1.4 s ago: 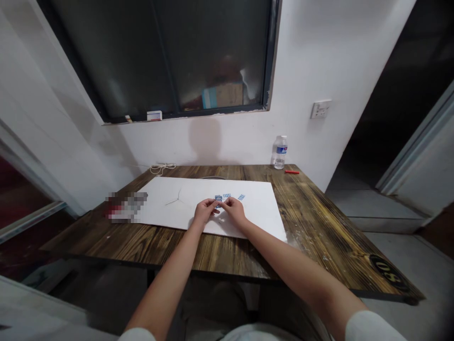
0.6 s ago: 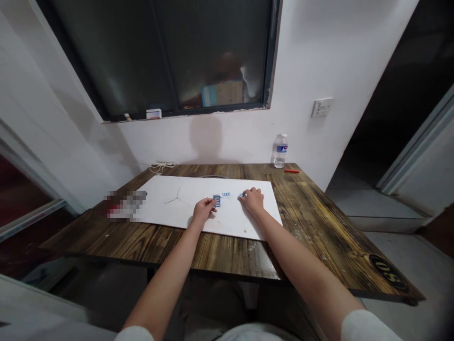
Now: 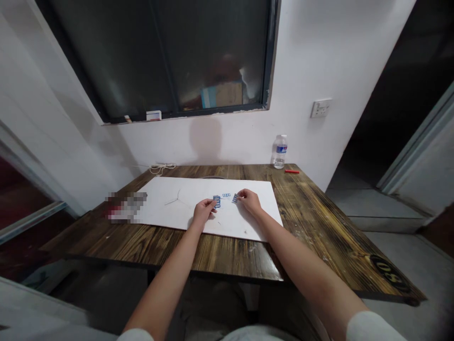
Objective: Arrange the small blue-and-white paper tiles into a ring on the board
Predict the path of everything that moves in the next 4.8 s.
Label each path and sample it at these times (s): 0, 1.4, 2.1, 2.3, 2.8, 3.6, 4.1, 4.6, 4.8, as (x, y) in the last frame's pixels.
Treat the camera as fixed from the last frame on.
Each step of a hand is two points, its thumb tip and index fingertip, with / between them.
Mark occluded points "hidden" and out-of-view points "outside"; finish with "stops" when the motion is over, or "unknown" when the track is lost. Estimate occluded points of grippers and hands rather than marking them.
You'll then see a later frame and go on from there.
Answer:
stack of blue-and-white paper tiles: (217, 200) (208, 198) (207, 197) (206, 197) (207, 198) (206, 198) (208, 198) (212, 200) (217, 201)
blue-and-white paper tile: (226, 196) (226, 196) (226, 199) (227, 203) (229, 206) (230, 207) (224, 206) (221, 202) (221, 202)
left hand: (218, 201)/(215, 203) (208, 197)/(206, 199) (207, 196)/(205, 199) (207, 196)/(205, 199) (208, 197)/(206, 199) (207, 197)/(205, 199) (209, 197)/(207, 199) (214, 199)/(211, 201) (219, 202)/(215, 204)
right hand: (238, 198)/(238, 196) (231, 199)/(229, 193) (233, 205)/(228, 201) (235, 203)/(230, 205) (228, 208)/(228, 204) (228, 208)/(232, 205) (227, 204)/(224, 201) (223, 203)/(225, 204) (223, 203)/(225, 205)

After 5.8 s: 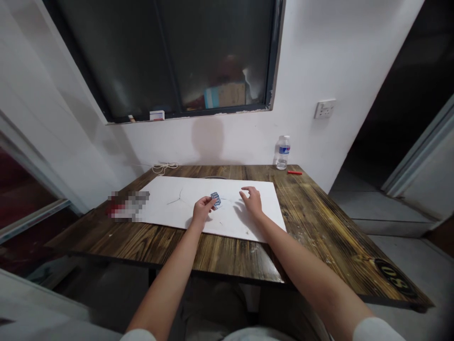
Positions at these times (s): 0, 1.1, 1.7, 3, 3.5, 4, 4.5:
left hand: (217, 199)/(213, 201) (214, 199)/(211, 200) (215, 199)/(212, 201) (226, 206)/(221, 208) (213, 197)/(211, 200) stops
right hand: (241, 192)/(241, 190) (232, 207)/(232, 209) (231, 206)/(230, 208) (226, 203)/(225, 195) (230, 199)/(230, 193) (230, 201)/(226, 197) (225, 199)/(226, 201)

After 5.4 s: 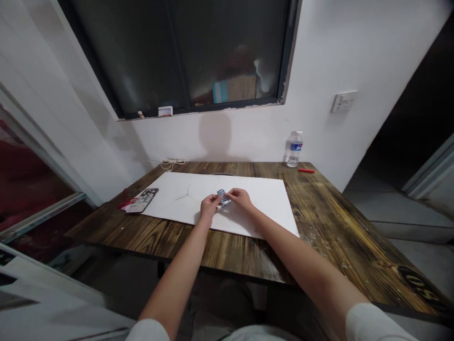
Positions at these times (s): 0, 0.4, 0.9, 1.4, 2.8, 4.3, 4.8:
blue-and-white paper tile: (224, 204) (224, 204) (224, 204) (222, 203) (220, 202) (221, 194) hidden
right hand: (225, 194)/(227, 197) (229, 195)/(228, 197) (224, 208)/(222, 205) (223, 207)/(224, 207) (226, 204)/(221, 202) (224, 196)/(222, 196) (226, 193)/(223, 191)

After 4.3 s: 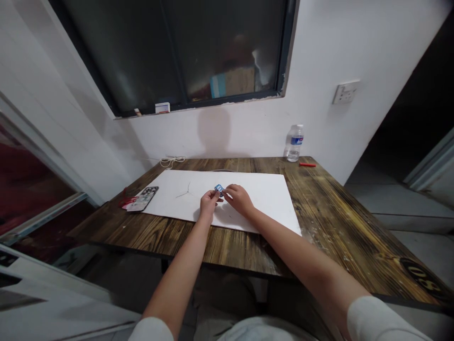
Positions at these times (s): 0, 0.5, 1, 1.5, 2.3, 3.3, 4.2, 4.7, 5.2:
right hand: (224, 193)/(222, 193) (226, 190)/(223, 188) (229, 202)/(227, 201) (227, 202)/(228, 204) (231, 195)/(229, 196) (226, 192)/(226, 194) (232, 202)/(226, 201) stops

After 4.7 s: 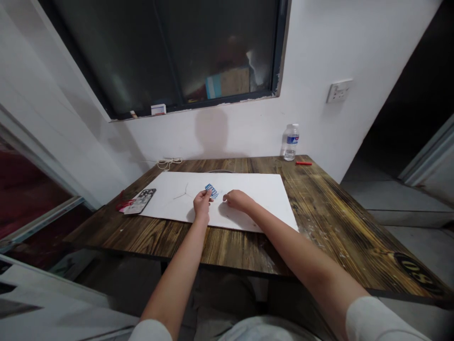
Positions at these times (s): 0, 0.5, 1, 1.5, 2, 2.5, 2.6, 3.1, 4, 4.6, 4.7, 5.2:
stack of blue-and-white paper tiles: (211, 190) (211, 191) (211, 191) (216, 192) (219, 193) (204, 189) (203, 189) (200, 189) (203, 190) stops
blue-and-white paper tile: hidden hidden hidden (225, 188) (223, 191) (215, 196) stops
left hand: (212, 189)/(210, 192) (213, 189)/(210, 192) (212, 189)/(210, 192) (218, 192)/(215, 194) (222, 193)/(219, 195) (204, 188)/(203, 192) (204, 188)/(202, 192) (200, 189)/(200, 192) (203, 188)/(202, 192) (205, 188)/(203, 192) stops
right hand: (229, 202)/(224, 201) (228, 202)/(226, 202) (227, 200)/(223, 198) (224, 190)/(223, 185) (222, 192)/(223, 188) (229, 189)/(228, 187) (227, 194)/(225, 188) (227, 200)/(224, 197) (227, 202)/(224, 197) (227, 201)/(223, 198) (228, 201)/(224, 197) (229, 201)/(226, 201)

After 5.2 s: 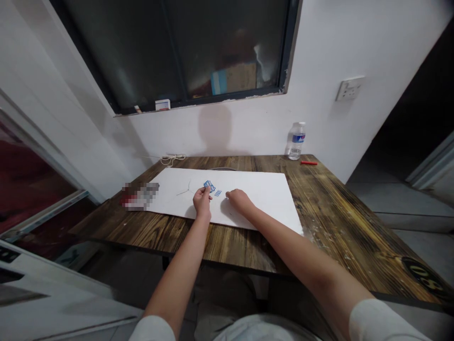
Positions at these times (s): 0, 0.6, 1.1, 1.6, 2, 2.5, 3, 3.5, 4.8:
stack of blue-and-white paper tiles: (209, 187) (210, 187) (210, 188) (211, 187) (213, 189) (219, 189) (219, 189) (222, 189) (205, 186)
left hand: (210, 185)/(208, 189) (211, 185)/(209, 189) (212, 185)/(209, 189) (212, 186)/(210, 189) (215, 188)/(213, 190) (222, 188)/(218, 191) (221, 189)/(218, 191) (225, 190)/(221, 192) (206, 185)/(205, 188)
right hand: (232, 199)/(228, 199) (233, 199)/(228, 197) (234, 197)/(227, 192) (234, 194)/(229, 195) (232, 189)/(224, 187) (227, 188)/(226, 186) (227, 186)/(229, 187) (224, 188)/(229, 191) (223, 200)/(224, 203)

